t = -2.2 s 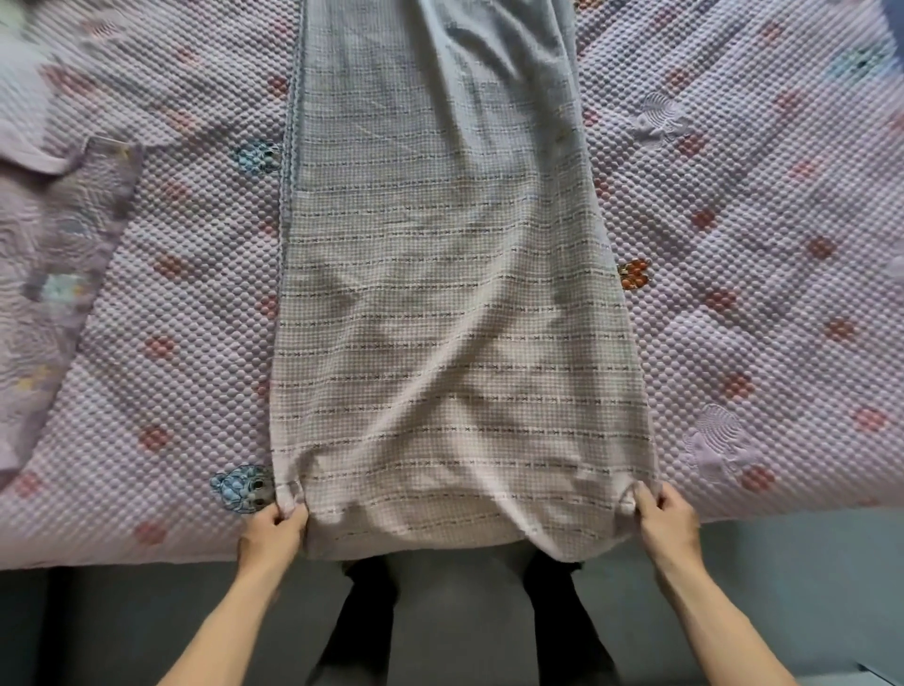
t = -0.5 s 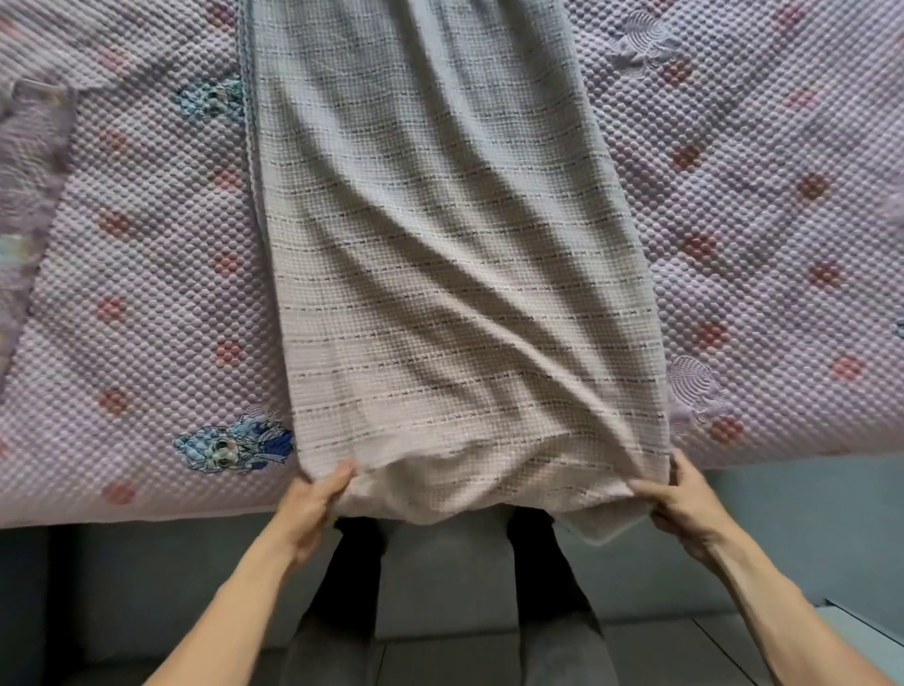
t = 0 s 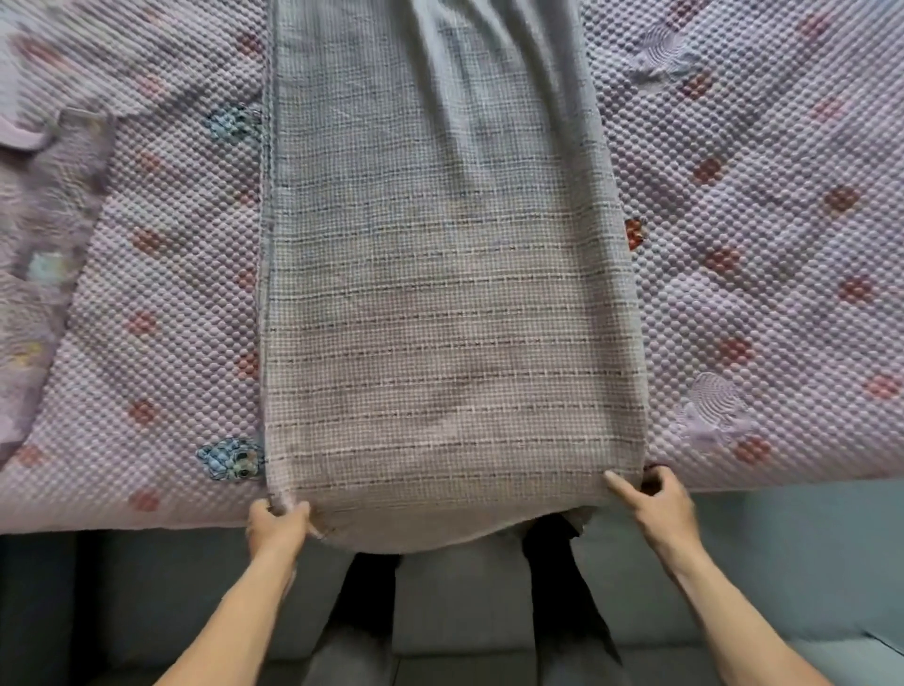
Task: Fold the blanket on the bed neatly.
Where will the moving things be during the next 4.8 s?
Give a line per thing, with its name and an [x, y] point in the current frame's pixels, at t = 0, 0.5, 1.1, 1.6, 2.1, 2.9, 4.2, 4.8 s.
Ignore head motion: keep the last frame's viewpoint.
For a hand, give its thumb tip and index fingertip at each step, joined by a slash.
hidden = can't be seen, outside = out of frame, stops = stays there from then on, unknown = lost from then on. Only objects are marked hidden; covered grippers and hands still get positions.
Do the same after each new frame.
beige striped woven blanket: [445, 226] [440, 164] [432, 71] [425, 55] [432, 44] [442, 66] outside outside
left hand: [305, 505]/[283, 508] [438, 363]/[425, 323] [465, 195]/[459, 148] [463, 194]/[453, 122] [461, 187]/[453, 115] [464, 192]/[457, 118] outside outside
right hand: [606, 475]/[629, 486] [620, 372]/[637, 376] [582, 160]/[565, 141] [556, 113]/[563, 126] [610, 87]/[608, 106] [616, 137]/[624, 164] [541, 58]/[562, 59] [545, 44]/[561, 44]

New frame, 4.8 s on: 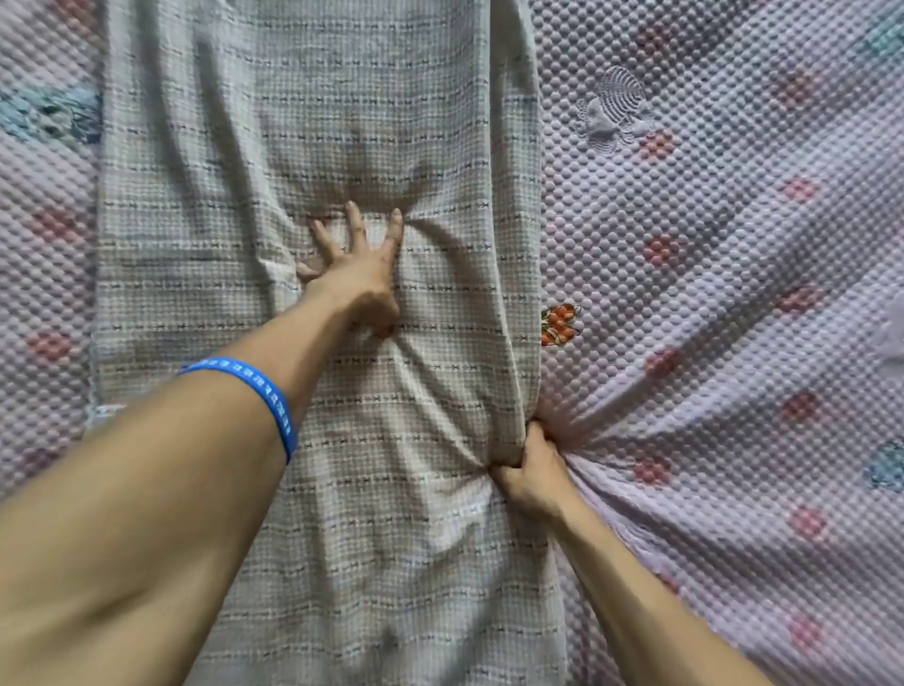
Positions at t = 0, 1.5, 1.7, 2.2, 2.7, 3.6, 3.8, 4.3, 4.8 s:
beige striped woven blanket: [353, 325] [365, 325] [343, 333] [340, 366] [357, 380] [352, 168] [347, 117] [353, 34] [357, 115]
left hand: [398, 333]/[398, 216] [417, 314]/[393, 203] [410, 327]/[388, 276] [445, 460]/[437, 423] [453, 477]/[437, 424] [439, 161]/[398, 113] [426, 120]/[385, 72] [407, 95]/[381, 57] [407, 91]/[386, 56]
right hand: [493, 474]/[515, 445] [520, 373]/[524, 392] [552, 377]/[555, 392] [530, 464]/[537, 465] [547, 404]/[562, 371] [495, 128]/[515, 100] [490, 50]/[536, 25] outside [436, 271]/[450, 223]

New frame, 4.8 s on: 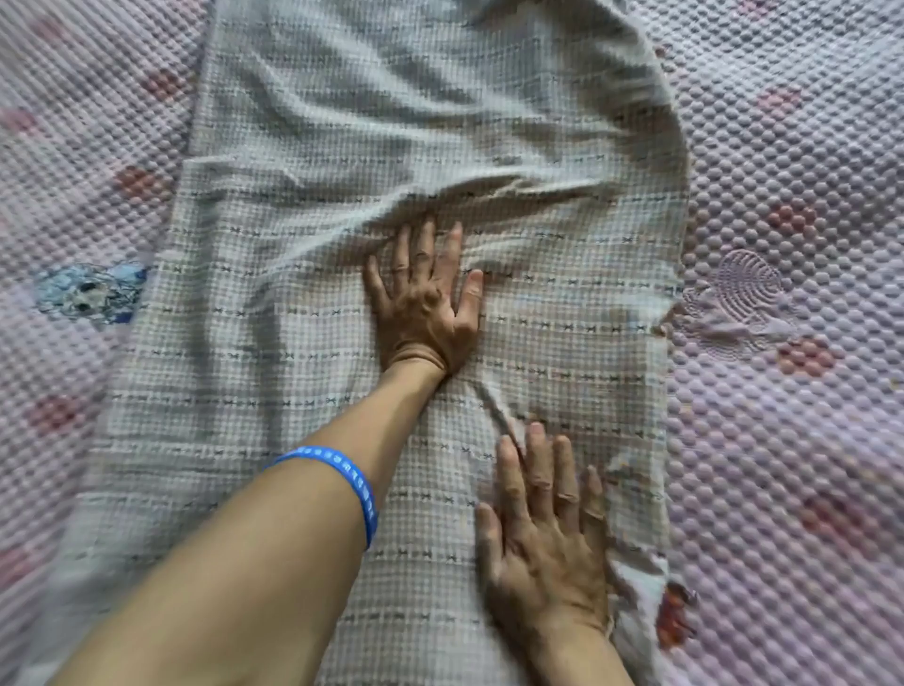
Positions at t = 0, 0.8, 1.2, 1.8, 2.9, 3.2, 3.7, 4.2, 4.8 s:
beige striped woven blanket: [410, 304] [386, 524] [371, 659] outside outside outside outside hidden outside
left hand: [473, 277]/[453, 235] outside/[317, 642] outside/[320, 645] outside outside outside outside outside outside
right hand: [487, 507]/[512, 439] [474, 663]/[504, 577] outside outside outside outside unknown

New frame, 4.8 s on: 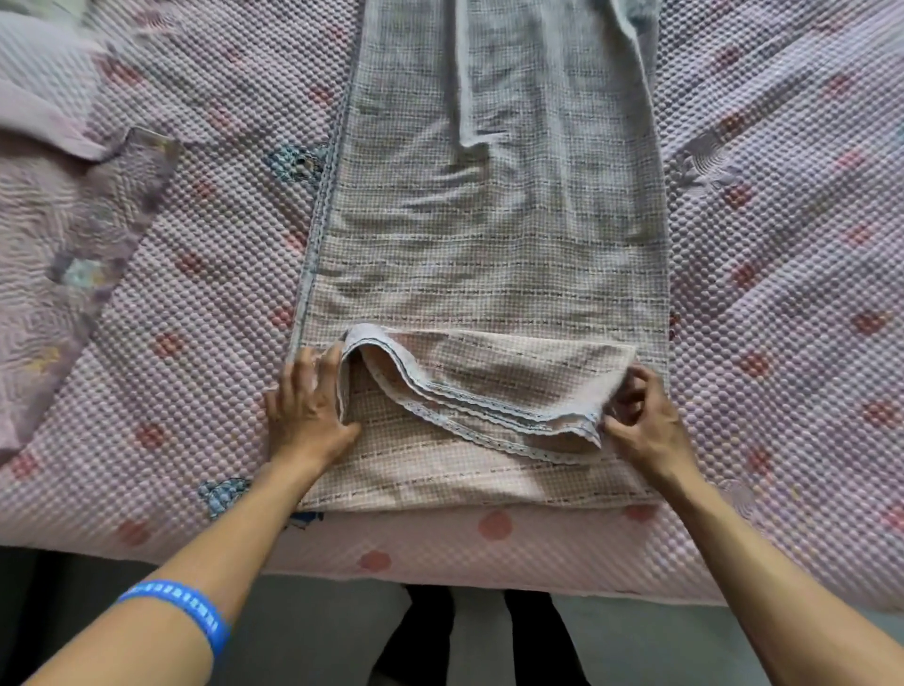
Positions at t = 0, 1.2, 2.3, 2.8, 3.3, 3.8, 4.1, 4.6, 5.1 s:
beige striped woven blanket: [492, 240] [485, 255] [494, 271] [492, 283] [497, 278] [508, 312] [508, 280] [493, 276] [494, 280]
left hand: [361, 426]/[338, 344] [312, 463]/[293, 466] [274, 517]/[293, 506] [287, 504]/[287, 477] [336, 459]/[352, 453] outside [249, 600]/[250, 592] [321, 343]/[324, 330] [308, 290]/[292, 288]
right hand: [593, 405]/[621, 372] [611, 429]/[627, 438] [660, 519]/[667, 546] [640, 491]/[664, 471] [618, 507]/[605, 510] outside [701, 578]/[704, 563] [650, 346]/[641, 335] [661, 306]/[682, 293]

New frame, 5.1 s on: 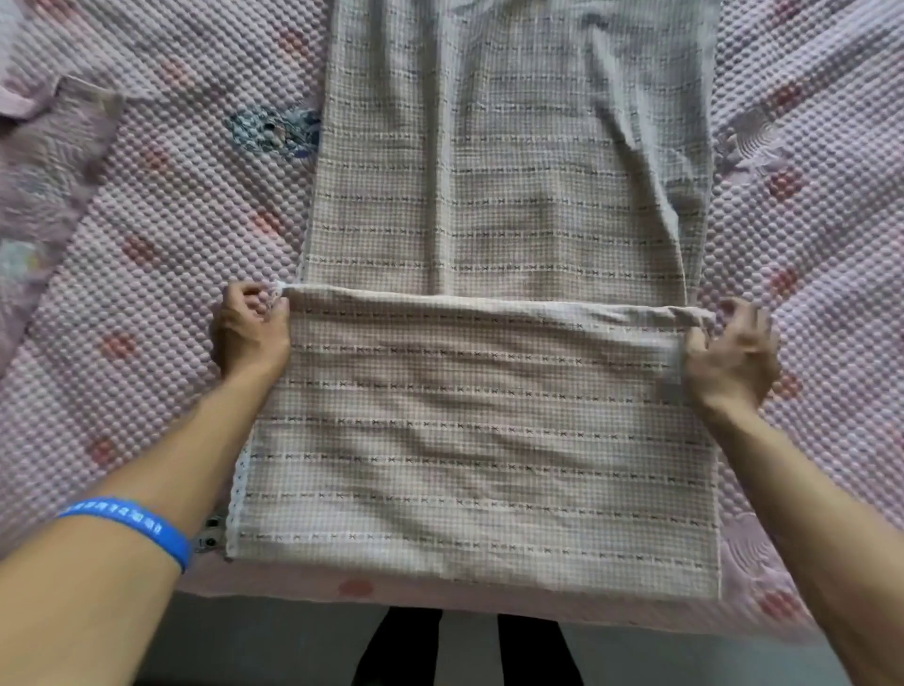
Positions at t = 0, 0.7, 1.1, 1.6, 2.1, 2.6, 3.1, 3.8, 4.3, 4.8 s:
beige striped woven blanket: [497, 297] [493, 339] [505, 325] [526, 403] [509, 281] [501, 295] [515, 309] [509, 312] [508, 309] [524, 535]
left hand: [278, 303]/[260, 299] [358, 611]/[377, 513] [312, 580]/[324, 575] outside [327, 327]/[313, 284] [279, 510]/[265, 528] [264, 508]/[260, 563] [341, 612]/[370, 518] [354, 572]/[364, 557] outside
right hand: [689, 333]/[715, 319] [566, 617]/[563, 536] [670, 649]/[659, 650] outside [684, 329]/[705, 298] [686, 524]/[692, 546] [705, 538]/[710, 571] [614, 607]/[591, 529] [677, 636]/[684, 659] outside

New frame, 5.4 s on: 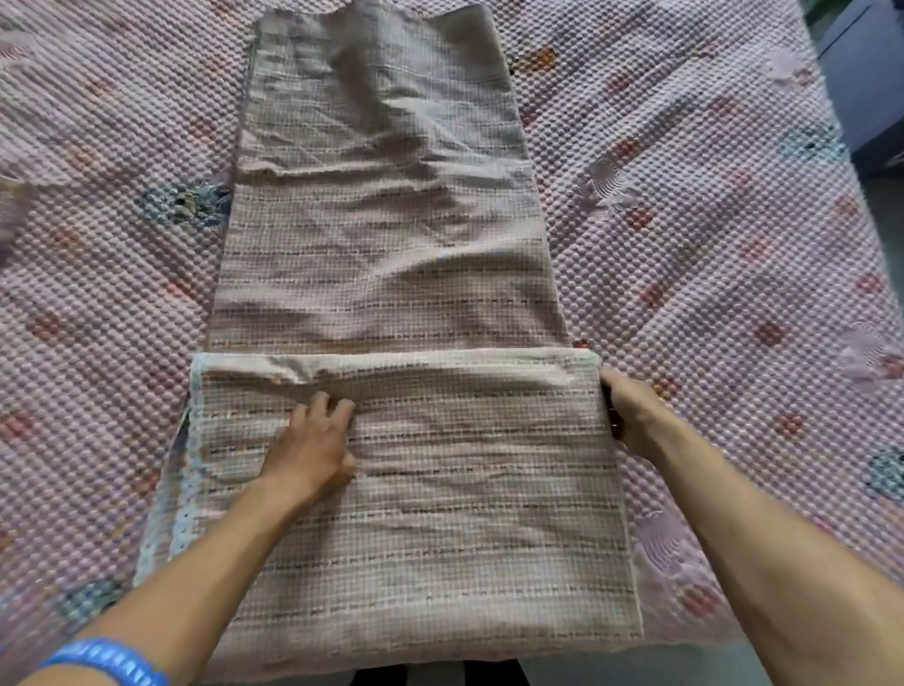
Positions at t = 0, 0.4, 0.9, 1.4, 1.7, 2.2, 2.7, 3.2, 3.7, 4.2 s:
beige striped woven blanket: [395, 347] [396, 310] [384, 294] [397, 290] [399, 297] [404, 282] [404, 233] [380, 207] [376, 215] [398, 192]
left hand: [348, 451]/[349, 411] [398, 383]/[402, 329] [402, 381]/[407, 342] [397, 378]/[405, 331] [397, 380]/[404, 336] [404, 374]/[409, 354] [386, 253]/[357, 184] [386, 226]/[365, 199] [375, 223]/[364, 210] [375, 240]/[344, 147]
right hand: [584, 371]/[575, 391] [550, 312]/[543, 316] [463, 296]/[478, 296] [559, 244]/[556, 265] [558, 238]/[550, 257] [530, 211]/[531, 210] [459, 162]/[472, 143] [409, 118]/[399, 118] [339, 156]/[330, 143] outside/[531, 19]

